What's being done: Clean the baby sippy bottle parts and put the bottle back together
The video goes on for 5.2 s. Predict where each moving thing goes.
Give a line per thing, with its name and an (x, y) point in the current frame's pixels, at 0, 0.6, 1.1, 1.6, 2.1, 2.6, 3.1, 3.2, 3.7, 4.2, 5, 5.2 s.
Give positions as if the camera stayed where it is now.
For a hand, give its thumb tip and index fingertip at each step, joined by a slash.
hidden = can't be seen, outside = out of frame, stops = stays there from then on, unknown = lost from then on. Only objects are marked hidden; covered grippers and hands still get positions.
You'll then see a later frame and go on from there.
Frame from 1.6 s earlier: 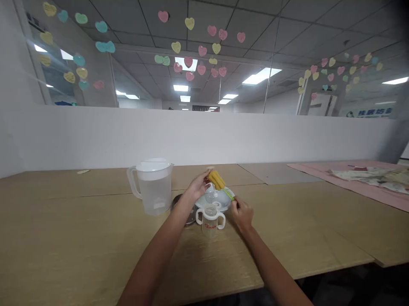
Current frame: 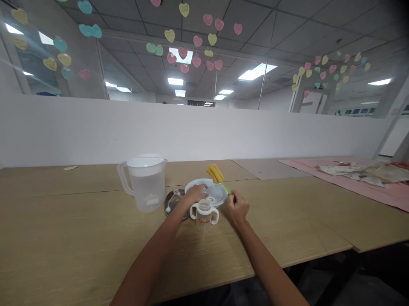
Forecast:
yellow sponge brush with green handle: (221, 181) (221, 181) (216, 184) (218, 188) (221, 185) (224, 184) (226, 186) (230, 187) (229, 187) (227, 186) (220, 190) (221, 184)
clear dome bottle cap: (206, 191) (201, 169) (206, 176) (211, 177) (213, 176) (214, 176) (218, 177) (223, 180) (220, 181) (217, 179) (218, 182) (206, 167)
left hand: (208, 197)/(208, 189) (203, 176)/(201, 166) (208, 185)/(211, 173) (214, 181)/(216, 171) (217, 180)/(217, 169) (217, 182)/(219, 170) (219, 182)/(222, 169) (223, 188)/(227, 174) (221, 187)/(226, 172) (217, 185)/(220, 170) (217, 189)/(220, 172) (208, 169)/(207, 157)
right hand: (232, 195)/(229, 195) (232, 195)/(229, 197) (224, 193)/(227, 196) (221, 195)/(228, 202) (221, 192)/(224, 200) (226, 192)/(229, 202) (228, 193)/(232, 204) (229, 193)/(230, 203) (229, 194)/(228, 202) (229, 194)/(228, 204) (221, 196)/(222, 204) (223, 194)/(224, 202)

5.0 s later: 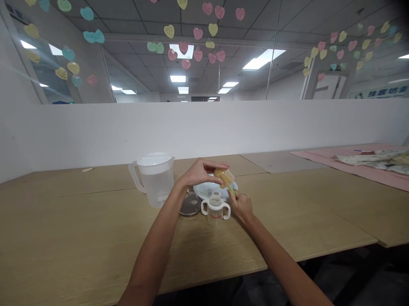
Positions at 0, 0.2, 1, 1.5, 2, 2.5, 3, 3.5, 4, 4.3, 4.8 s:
yellow sponge brush with green handle: (228, 184) (229, 179) (231, 176) (231, 178) (229, 177) (230, 177) (227, 182) (220, 186) (220, 187) (221, 186) (234, 177)
clear dome bottle cap: (225, 177) (213, 162) (189, 193) hidden hidden hidden (187, 194) stops
white screw collar ring: (215, 195) (215, 195) (215, 195) (215, 195) (217, 194) (216, 192) (215, 170) (210, 165) (206, 167) (204, 166) (189, 198)
left hand: (224, 184)/(227, 167) (214, 165)/(212, 152) (191, 194)/(194, 184) (201, 182)/(204, 179) (213, 197)/(215, 195) (213, 195)/(214, 194) (214, 173)/(213, 172) (210, 170)/(209, 170) (206, 172)/(206, 172) (205, 171)/(204, 172) (190, 201)/(188, 197)
right hand: (229, 191)/(230, 199) (231, 189)/(232, 197) (233, 186)/(235, 196) (232, 186)/(235, 195) (231, 187)/(235, 194) (232, 188)/(235, 196) (229, 191)/(234, 196) (224, 193)/(231, 198) (225, 193)/(232, 199) (226, 192)/(232, 199) (235, 186)/(238, 196)

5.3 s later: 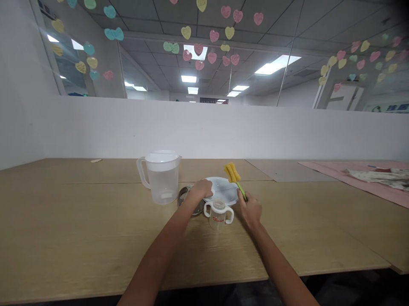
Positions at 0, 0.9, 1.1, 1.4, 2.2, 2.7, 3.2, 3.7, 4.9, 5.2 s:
white screw collar ring: (210, 192) (214, 192) (214, 192) (213, 191) (212, 196) (205, 186) (195, 204) stops
clear baby bottle with white handles: (218, 215) (218, 215) (218, 215) (218, 215) (218, 215) (218, 215) (218, 215) (218, 214) (210, 171) (205, 173)
left hand: (210, 194)/(210, 193) (215, 192)/(211, 189) (216, 196)/(211, 189) (212, 193)/(211, 189) (212, 194)/(212, 192) (203, 181)/(207, 179) (196, 202)/(196, 201) (223, 215)/(228, 197) (217, 176)/(218, 162) (210, 176)/(218, 168)

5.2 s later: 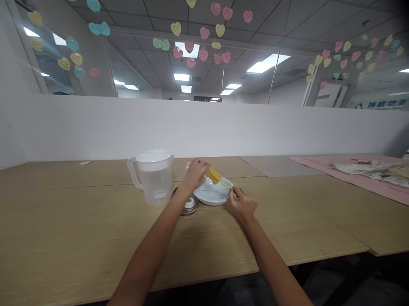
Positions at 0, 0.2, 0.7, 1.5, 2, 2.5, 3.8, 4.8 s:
yellow sponge brush with green handle: (221, 181) (222, 185) (223, 184) (234, 199) (232, 201) stops
clear baby bottle with white handles: (199, 173) (204, 175) (201, 171) (222, 187) (216, 207) (218, 210) (220, 215) (220, 215)
clear silicone nipple with straw: (180, 196) (180, 196) (180, 196) (180, 196) (180, 196) (180, 196) (187, 182) (204, 192)
thin wire straw brush: hidden hidden hidden hidden (215, 186) (215, 186) (215, 186) (208, 171)
left hand: (203, 175)/(211, 167) (210, 180)/(217, 177) (206, 173)/(214, 172) (230, 185)/(223, 161) (223, 205)/(219, 182) (225, 211)/(223, 190) (184, 184)/(187, 181) (205, 194)/(207, 194)
right hand: (233, 190)/(232, 191) (231, 191)/(231, 191) (239, 190)/(238, 190) (234, 199)/(235, 199) (233, 198)/(232, 201) (238, 184)/(234, 194) (220, 171)/(219, 168) (206, 158)/(209, 169)

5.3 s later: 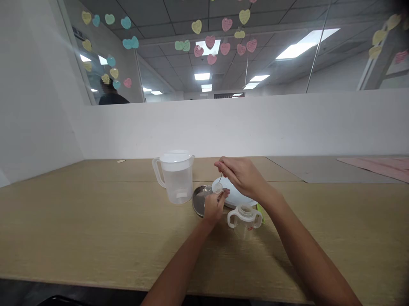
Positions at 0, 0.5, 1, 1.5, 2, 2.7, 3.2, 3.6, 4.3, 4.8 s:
clear silicone nipple with straw: (219, 189) (221, 189) (223, 191) (224, 193) (226, 195) (226, 194) (226, 194) (226, 195) (219, 194) (220, 192)
thin wire straw brush: (221, 177) (226, 178) (224, 179) (219, 182) (218, 185) (224, 179) (218, 188) (217, 191) hidden hidden
right hand: (216, 163)/(222, 175) (221, 161)/(225, 175) (218, 161)/(224, 175) (214, 168)/(220, 180) (215, 169)/(222, 183) (225, 158)/(230, 171) (214, 178)/(224, 192) (211, 182)/(225, 197) (213, 189)/(221, 198) (210, 183)/(218, 193)

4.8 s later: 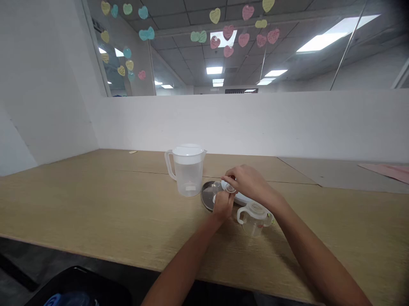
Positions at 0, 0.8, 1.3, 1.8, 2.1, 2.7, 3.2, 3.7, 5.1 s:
clear silicone nipple with straw: (231, 188) (229, 187) (233, 189) (237, 188) (239, 188) (238, 191) (235, 191) (234, 185) (238, 192)
thin wire straw brush: hidden hidden hidden (240, 176) (241, 176) (251, 164) (248, 185) hidden hidden
right hand: (224, 177)/(231, 188) (233, 182)/(231, 185) (236, 174)/(222, 172) (246, 169)/(231, 170) (256, 164)/(244, 168) (265, 148)/(262, 147) (256, 174)/(255, 174) (238, 192)/(235, 190) (243, 198)/(242, 199)

